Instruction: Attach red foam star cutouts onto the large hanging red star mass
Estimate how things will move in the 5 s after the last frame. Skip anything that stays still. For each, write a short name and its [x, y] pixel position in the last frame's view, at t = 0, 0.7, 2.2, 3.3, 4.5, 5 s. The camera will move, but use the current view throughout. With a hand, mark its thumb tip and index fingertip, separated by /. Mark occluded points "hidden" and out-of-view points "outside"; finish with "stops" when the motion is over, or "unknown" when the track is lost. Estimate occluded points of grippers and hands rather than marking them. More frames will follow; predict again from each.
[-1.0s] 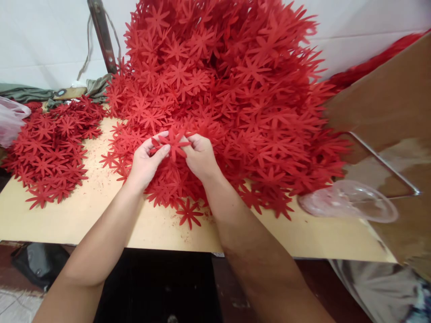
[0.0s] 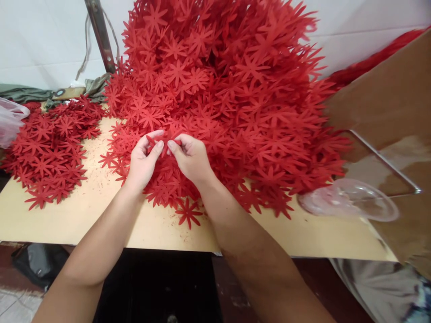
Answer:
red star cutout stack: [164, 142] [165, 140] [166, 140] [166, 141] [152, 138] [153, 138]
left hand: [167, 141]/[164, 133] [165, 140]/[160, 143] [173, 144]/[166, 145] [170, 146]/[166, 147] [146, 133]/[155, 128] [162, 141]/[154, 133]
right hand: [165, 140]/[171, 153] [176, 133]/[184, 153] [171, 135]/[178, 152] [170, 140]/[171, 140] [338, 174]/[353, 177] unknown

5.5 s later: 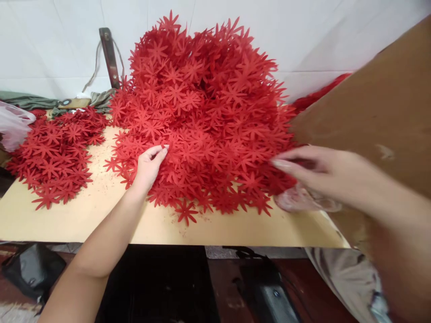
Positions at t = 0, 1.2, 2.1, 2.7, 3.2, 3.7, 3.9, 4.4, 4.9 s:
red star cutout stack: [166, 149] [167, 147] [167, 150] [108, 135] hidden hidden hidden hidden hidden
red star cutout stack: hidden hidden hidden hidden hidden [75, 126] [82, 131] [154, 165] [184, 184]
left hand: [169, 150]/[169, 148] [164, 145]/[162, 147] [166, 150]/[166, 152] [113, 142]/[113, 137] [97, 141]/[98, 140] [77, 134]/[78, 124] [85, 132]/[84, 130] [159, 170]/[154, 169] [185, 190]/[184, 171]

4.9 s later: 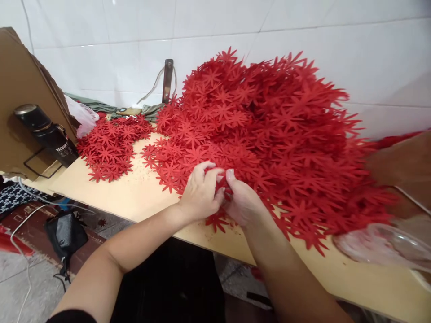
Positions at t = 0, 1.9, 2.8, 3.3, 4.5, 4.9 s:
red star cutout stack: [222, 185] hidden hidden hidden [190, 171] [198, 159]
left hand: [222, 191]/[224, 173] [170, 145]/[170, 134] [185, 160]/[194, 149] unknown
right hand: [224, 167]/[211, 180] [155, 161]/[164, 139] [205, 153]/[190, 146] [161, 189]/[171, 146] [201, 156]/[192, 143] [197, 159]/[186, 165]

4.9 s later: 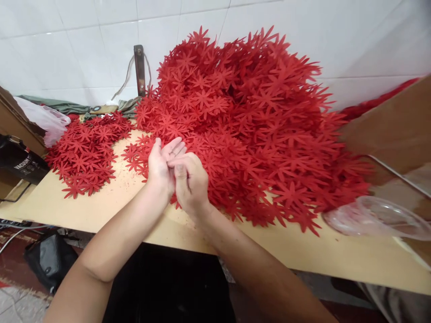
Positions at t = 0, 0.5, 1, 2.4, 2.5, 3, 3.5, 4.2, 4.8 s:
red star cutout stack: [183, 158] [191, 141] [185, 143] [200, 147] [202, 147] [215, 141] [198, 149] [208, 147] [208, 143]
left hand: [161, 138]/[185, 141] [199, 152]/[191, 146] [192, 153]/[181, 150] [184, 152]/[186, 155] [184, 152]/[185, 155] [171, 143]/[166, 147] [171, 151]/[171, 150] [189, 154]/[187, 143] [181, 144]/[175, 156]
right hand: [182, 161]/[171, 167] [214, 120]/[191, 130] [184, 147]/[183, 144] [187, 145]/[190, 149] [188, 144]/[194, 148] [195, 137]/[200, 140] [183, 151]/[187, 150] [200, 139]/[201, 139] [217, 122]/[194, 139]

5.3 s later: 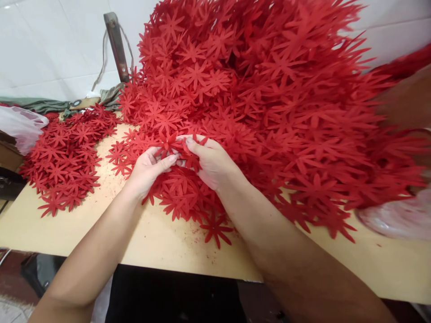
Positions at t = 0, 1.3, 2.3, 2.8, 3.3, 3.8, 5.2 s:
red star cutout stack: [189, 148] [201, 136] [185, 152] [185, 150] [189, 142] [188, 143] [187, 155]
left hand: [180, 155]/[173, 152] [154, 141]/[155, 146] [164, 144]/[158, 153] [164, 143]/[157, 158] [181, 155]/[170, 148] [179, 154]/[168, 159] [158, 140]/[152, 154]
right hand: [178, 137]/[179, 141] [184, 137]/[189, 135] [163, 151]/[178, 159] [166, 152]/[174, 155] [178, 144]/[181, 144] [172, 147]/[181, 148] [163, 159]/[173, 160]

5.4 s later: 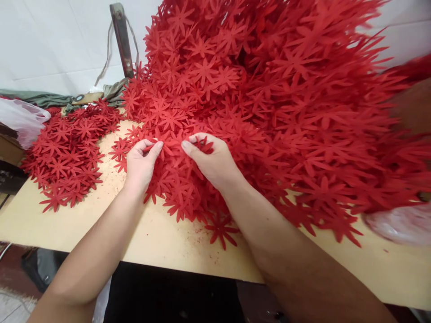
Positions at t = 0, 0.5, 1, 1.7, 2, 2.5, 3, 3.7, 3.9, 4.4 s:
red star cutout stack: [201, 145] [206, 139] [216, 137] [199, 146] [192, 152] [212, 141] [206, 143] [199, 147] [204, 145] [195, 151]
left hand: [166, 139]/[157, 149] [166, 139]/[149, 156] [162, 144]/[148, 127] [173, 145]/[169, 151] [177, 145]/[165, 160] [184, 151]/[176, 160] [179, 147]/[164, 161] [177, 146]/[169, 161] [181, 149]/[177, 156] [174, 146]/[169, 147]
right hand: [177, 145]/[186, 148] [185, 145]/[190, 130] [192, 135]/[196, 136] [182, 136]/[180, 146] [170, 153]/[178, 156] [197, 131]/[203, 148] [179, 143]/[183, 125] [172, 148]/[184, 154] [182, 138]/[194, 152] [173, 146]/[175, 151]

